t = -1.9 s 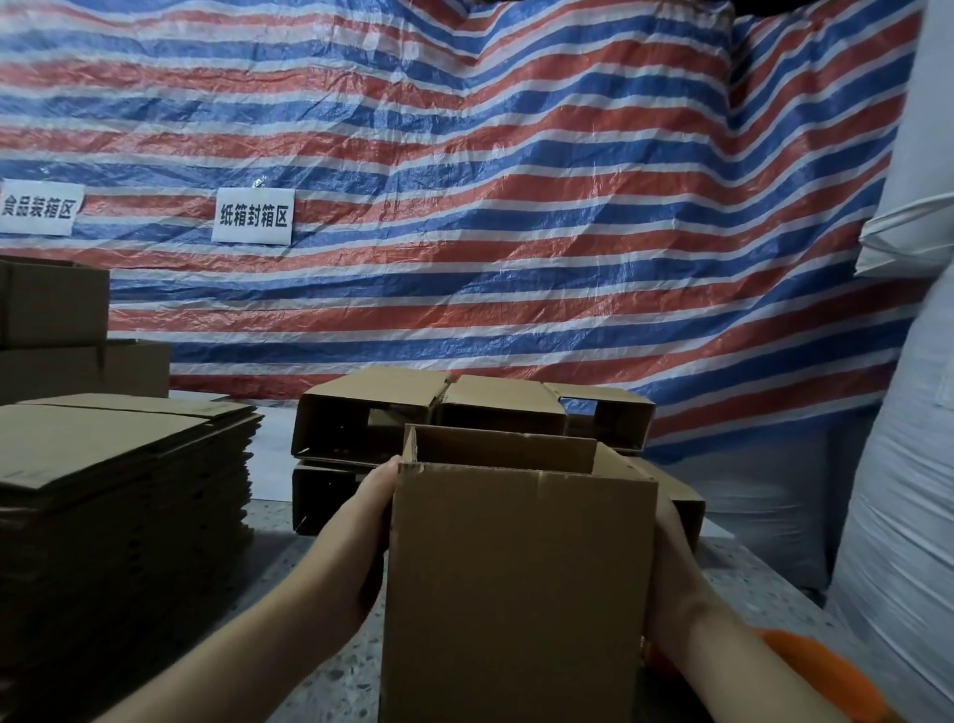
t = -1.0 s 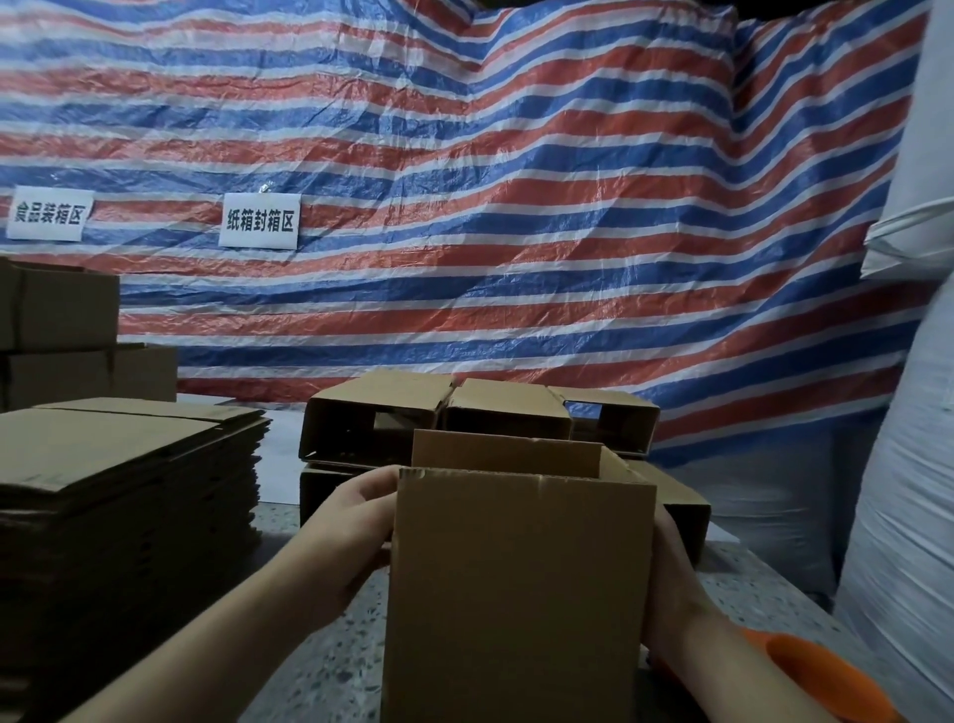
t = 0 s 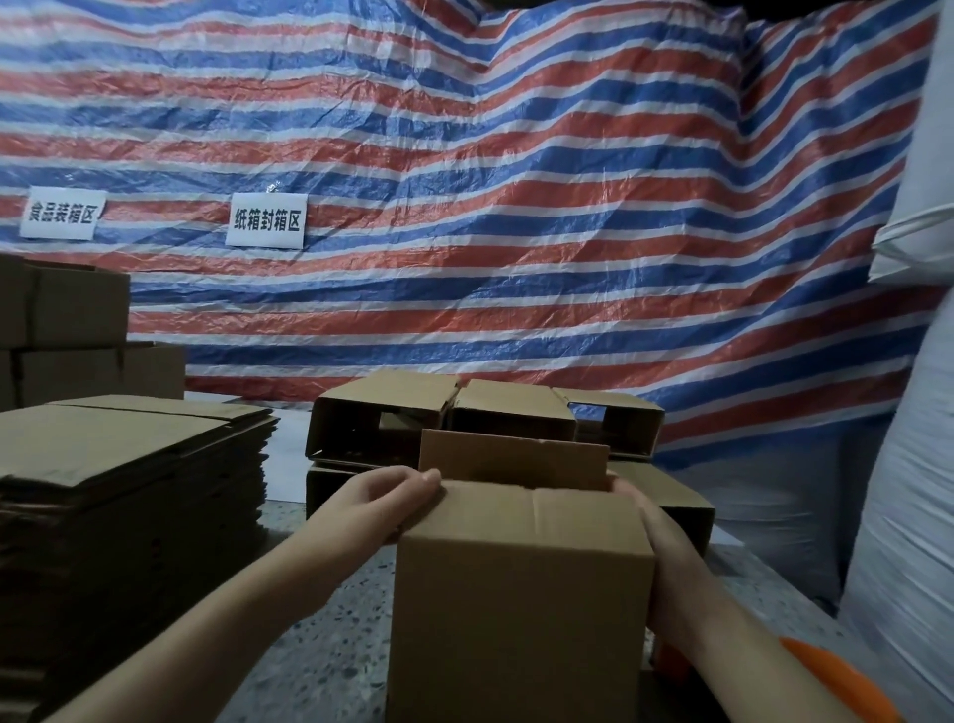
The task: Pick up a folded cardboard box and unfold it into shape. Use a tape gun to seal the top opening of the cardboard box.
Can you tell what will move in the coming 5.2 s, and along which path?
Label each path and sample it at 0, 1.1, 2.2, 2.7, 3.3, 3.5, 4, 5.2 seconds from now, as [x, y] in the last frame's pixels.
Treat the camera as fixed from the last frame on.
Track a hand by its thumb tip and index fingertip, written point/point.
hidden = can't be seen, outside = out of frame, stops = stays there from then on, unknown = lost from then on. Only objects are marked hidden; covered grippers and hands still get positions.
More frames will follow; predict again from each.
small brown cardboard box: [522, 596] [522, 613] [522, 629] [521, 630] [525, 622] [517, 609] stops
orange and blue tape gun: [812, 674] [812, 674] [768, 701] [744, 613] [571, 427] [552, 428] [516, 439] [555, 450]
left hand: [438, 477]/[457, 500] [435, 486]/[449, 491] [556, 540]/[537, 509] [554, 537]/[528, 522] [501, 488]/[511, 495] [412, 401]/[453, 448] [419, 396]/[455, 428] [419, 431]/[392, 478]
right hand: [588, 485]/[564, 488] [593, 494]/[584, 521] [681, 577]/[745, 614] [703, 575]/[739, 627] [542, 340]/[557, 394] [520, 358]/[541, 404] [479, 375]/[513, 410] [489, 416]/[542, 422]

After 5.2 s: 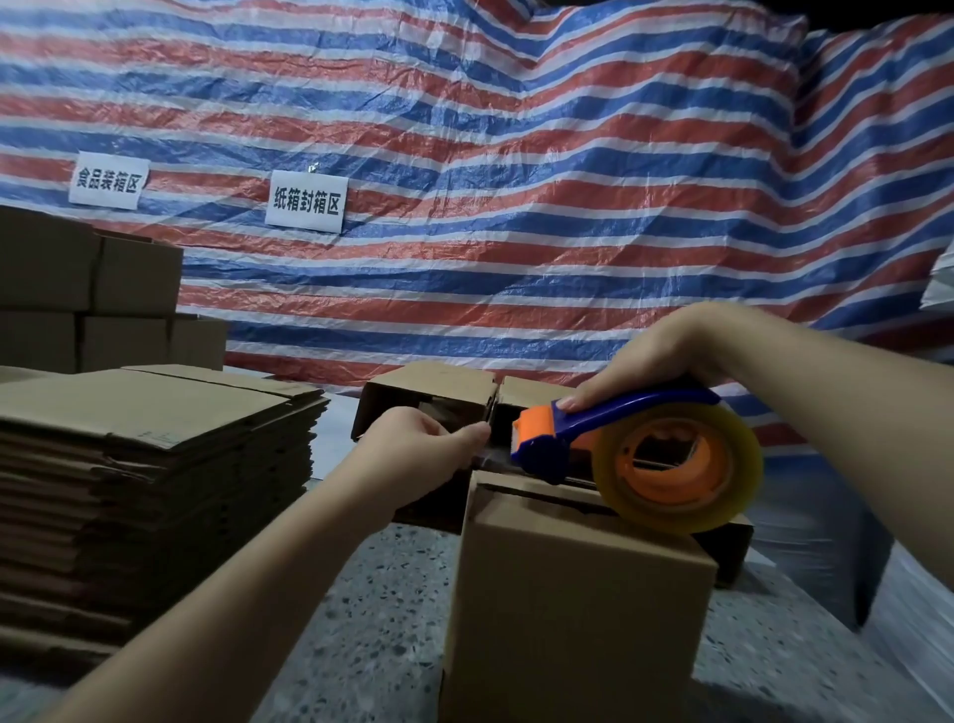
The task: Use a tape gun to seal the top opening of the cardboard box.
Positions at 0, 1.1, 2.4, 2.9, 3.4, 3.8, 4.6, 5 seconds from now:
orange and blue tape gun: [648, 455] [608, 453] [628, 450] [762, 469] [854, 469] [906, 508] outside outside
left hand: [485, 423]/[456, 467] [466, 481]/[473, 535] [521, 498]/[520, 459] [540, 492]/[521, 479] [635, 557]/[571, 499] [650, 567]/[573, 509] [710, 602]/[670, 484] [704, 597]/[667, 497]
right hand: [563, 415]/[601, 425] [526, 433]/[579, 446] [531, 429]/[593, 437] [623, 460]/[672, 460] [668, 445]/[718, 456] [710, 477]/[762, 488] [791, 494]/[832, 502] [785, 517]/[837, 527]

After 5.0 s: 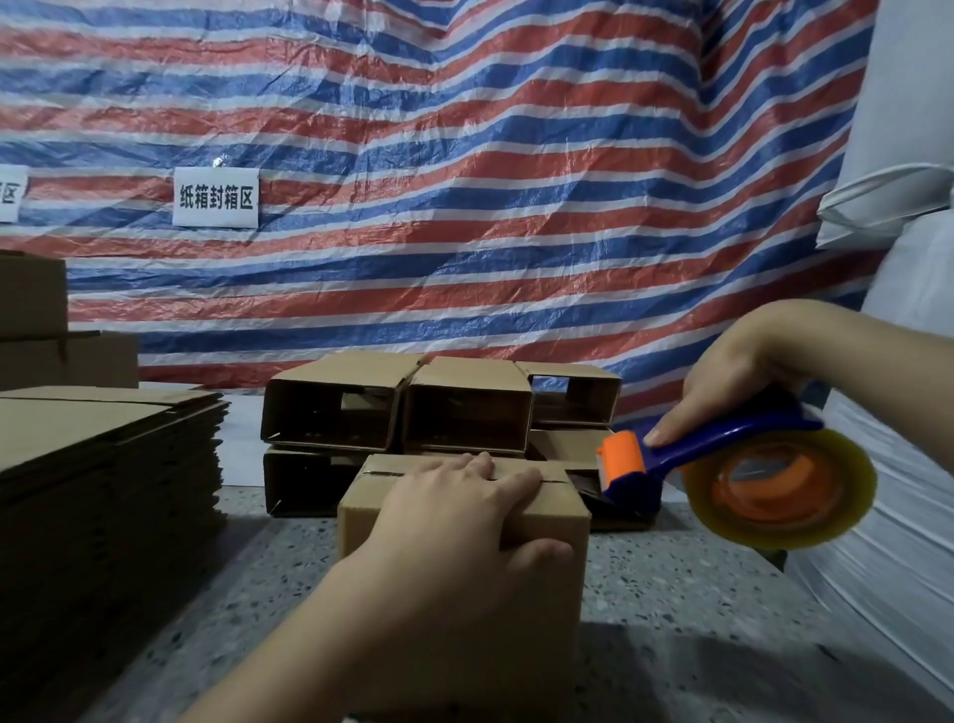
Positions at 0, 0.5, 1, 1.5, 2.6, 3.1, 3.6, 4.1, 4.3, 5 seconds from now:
small brown cardboard box: [465, 581] [463, 588] [469, 584] [470, 585] [462, 586] [427, 587] [444, 628] [631, 368] [614, 391] [598, 411]
orange and blue tape gun: [745, 470] [702, 589] [682, 624] stops
left hand: [571, 541]/[546, 452] [569, 539]/[545, 452] [569, 535]/[544, 453] [567, 535]/[540, 460] [489, 461]/[454, 394] [341, 477]/[344, 502] [344, 564]/[356, 573] [571, 312]/[565, 349] [564, 344]/[552, 368] [550, 364]/[534, 370]
right hand: [647, 455]/[707, 457] [639, 575]/[708, 584] [641, 446]/[630, 506] [566, 483]/[556, 515] [562, 508]/[572, 476] [517, 474]/[533, 515] [539, 568]/[528, 560] [697, 320]/[681, 339] [670, 352]/[656, 367] [670, 369]/[661, 393]

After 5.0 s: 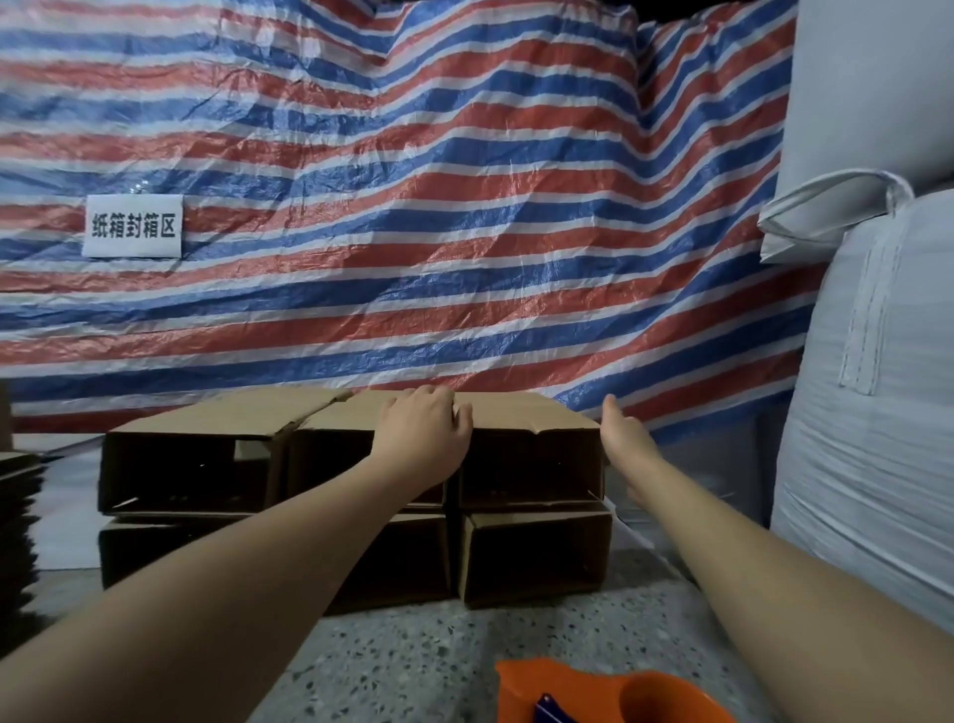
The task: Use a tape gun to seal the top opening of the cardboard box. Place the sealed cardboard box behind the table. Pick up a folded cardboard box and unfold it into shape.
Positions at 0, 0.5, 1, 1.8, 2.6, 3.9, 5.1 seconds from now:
small brown cardboard box: [529, 450] [424, 471] stops
small brown cardboard box: [15, 462] [15, 462] [15, 462] outside [303, 505] [339, 644] [364, 645]
left hand: [466, 396]/[452, 404] [322, 428]/[319, 445] outside outside outside [108, 464]/[125, 498] [116, 504]/[161, 532]
right hand: [611, 396]/[606, 423] [470, 355]/[471, 403] [213, 407]/[205, 460] [182, 440]/[188, 493] [382, 302]/[366, 357] [424, 456]/[361, 489] [407, 495]/[346, 536]

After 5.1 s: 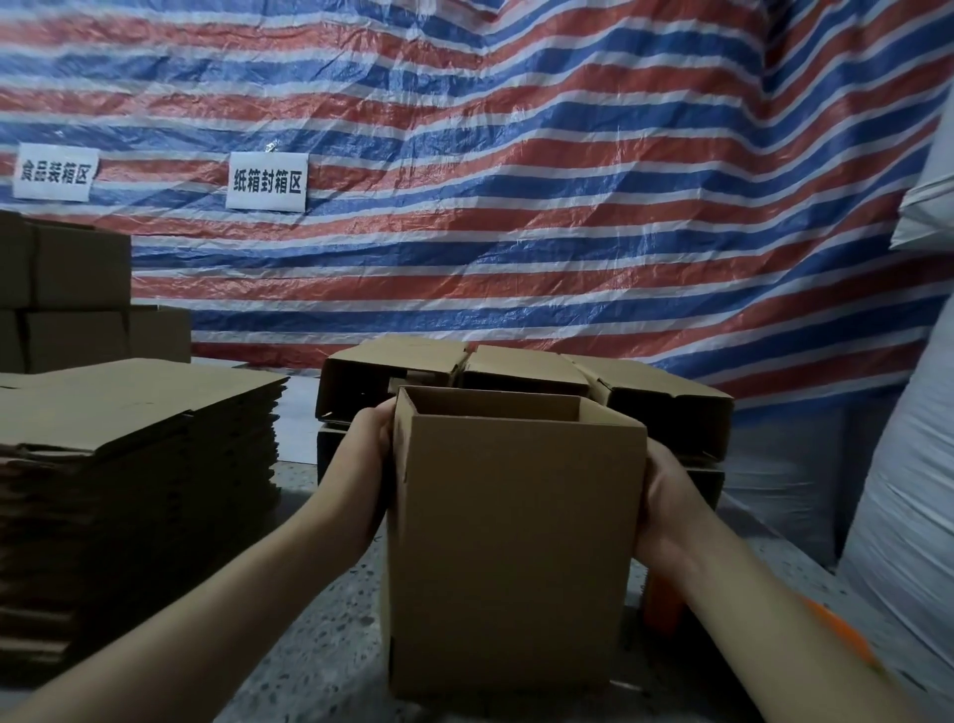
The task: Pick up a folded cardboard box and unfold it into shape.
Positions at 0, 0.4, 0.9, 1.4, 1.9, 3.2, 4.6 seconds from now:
orange and blue tape gun: [753, 634] [753, 634] [753, 634] [753, 634] [753, 634] [753, 634] [728, 537]
small brown cardboard box: [511, 544] [509, 548] [507, 552] [508, 552] [508, 553] [509, 569] [507, 575]

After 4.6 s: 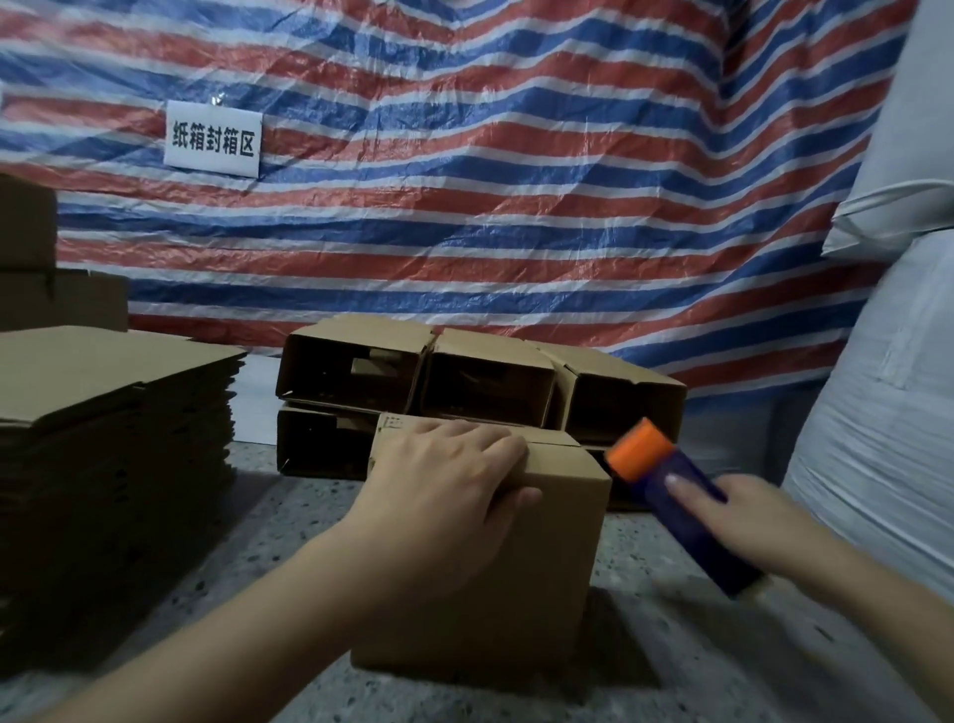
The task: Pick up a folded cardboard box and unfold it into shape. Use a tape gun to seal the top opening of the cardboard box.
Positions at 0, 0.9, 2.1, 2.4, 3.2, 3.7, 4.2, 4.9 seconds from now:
orange and blue tape gun: [689, 510] [537, 359] [566, 372] [573, 375] [551, 366] [532, 373] stops
small brown cardboard box: [484, 549] [479, 526] stops
left hand: [544, 480]/[526, 455] [397, 340]/[433, 374] unknown
right hand: [661, 477]/[686, 528] [498, 301]/[526, 346] unknown

